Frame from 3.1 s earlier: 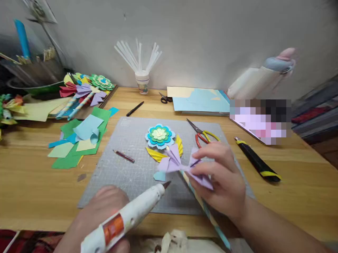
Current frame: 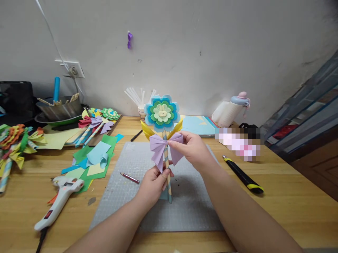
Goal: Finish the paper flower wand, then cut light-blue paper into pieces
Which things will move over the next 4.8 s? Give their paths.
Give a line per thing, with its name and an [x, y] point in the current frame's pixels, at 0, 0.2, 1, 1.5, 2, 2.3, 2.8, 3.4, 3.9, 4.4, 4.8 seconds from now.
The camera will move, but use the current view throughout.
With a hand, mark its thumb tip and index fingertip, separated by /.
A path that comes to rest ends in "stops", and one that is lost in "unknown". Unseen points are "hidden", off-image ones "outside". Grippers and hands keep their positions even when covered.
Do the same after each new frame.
paper flower wand with striped stem: [165, 143] [165, 144] [165, 144] [163, 144] [158, 142] [161, 140] [168, 136] [167, 136] [166, 136] [167, 136] [171, 137]
purple paper bow: [166, 148] [166, 147] [166, 147] [162, 146] [158, 140] [161, 139] [169, 133] [168, 133] [167, 133] [168, 133] [172, 131]
left hand: [172, 168]/[173, 164] [172, 168]/[173, 164] [172, 168]/[172, 175] [170, 167]/[171, 175] [165, 162]/[165, 168] [149, 153]/[149, 139] [175, 126]/[171, 126] [172, 128]/[169, 128] [171, 128]/[167, 129] [172, 129]/[168, 129] [158, 120]/[153, 121]
right hand: [168, 141]/[171, 143] [168, 141]/[171, 143] [169, 142]/[172, 135] [171, 141]/[179, 132] [159, 177]/[158, 180] [161, 175]/[160, 177] [166, 168]/[164, 169] [165, 170]/[163, 171] [165, 171]/[163, 171] [165, 171]/[163, 171] [167, 165]/[165, 165]

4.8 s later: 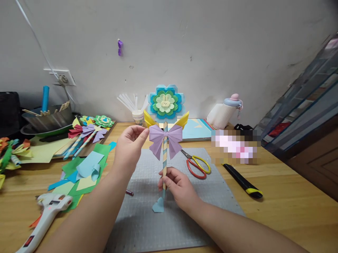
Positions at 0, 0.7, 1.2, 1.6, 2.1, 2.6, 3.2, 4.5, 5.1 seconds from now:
paper flower wand with striped stem: [165, 144] [163, 144] [164, 145] [164, 145] [163, 145] [176, 135] [165, 136] stops
purple paper bow: [165, 139] [163, 140] [164, 141] [164, 141] [163, 141] [177, 132] [165, 133] stops
left hand: [150, 129]/[145, 130] [153, 133]/[149, 134] [153, 136]/[149, 135] [153, 137]/[151, 135] [152, 137]/[150, 134] [170, 154]/[169, 155] [168, 157]/[169, 160] [166, 157]/[168, 162] [165, 157]/[167, 160]
right hand: [162, 175]/[160, 175] [161, 178]/[159, 178] [162, 176]/[160, 177] [162, 177]/[160, 178] [162, 177]/[160, 178] [169, 165]/[166, 168] [188, 131]/[188, 132] [179, 131]/[175, 127] [172, 141]/[167, 133]

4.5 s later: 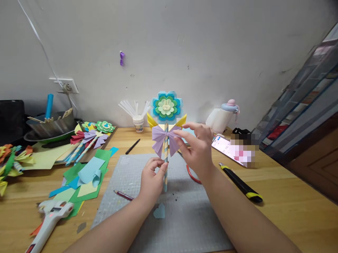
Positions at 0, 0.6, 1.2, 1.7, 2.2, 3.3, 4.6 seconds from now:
paper flower wand with striped stem: [166, 141] [165, 141] [157, 134] [162, 142] [158, 144] [153, 145] [153, 145]
purple paper bow: [166, 139] [164, 139] [157, 131] [162, 140] [158, 142] [154, 144] [153, 144]
left hand: [166, 162]/[168, 166] [165, 162]/[167, 165] [156, 154]/[155, 157] unknown
right hand: [178, 137]/[174, 133] [171, 147]/[167, 139] [154, 170]/[154, 170] [157, 178]/[156, 177] [154, 183]/[154, 182] [154, 188]/[153, 187] [154, 189]/[152, 187]

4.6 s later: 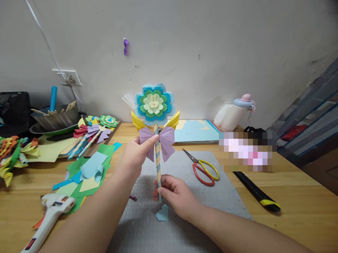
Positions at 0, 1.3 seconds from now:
left hand: [160, 135]/[158, 138] [151, 130]/[147, 131]
right hand: [157, 190]/[156, 187] [160, 180]/[159, 177]

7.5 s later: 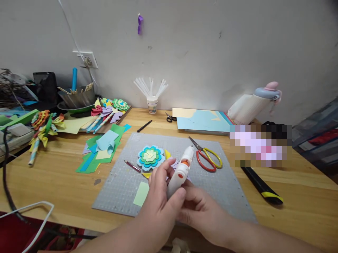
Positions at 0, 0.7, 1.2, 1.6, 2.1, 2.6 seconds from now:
white hot glue gun: [181, 174] [180, 184] [175, 185] [170, 179] [173, 180] [176, 178]
light-green paper rectangle: [141, 194] [151, 197] [102, 153] stops
left hand: [175, 179]/[170, 161] [144, 195]/[146, 189] [101, 156]/[99, 155] [170, 205]/[168, 188] [174, 188]/[165, 195] [177, 196]/[171, 195]
right hand: [172, 216]/[171, 216] [173, 240]/[172, 245] [169, 242]/[170, 245] [164, 225]/[162, 227] [174, 235]/[175, 235] [170, 223]/[166, 230]

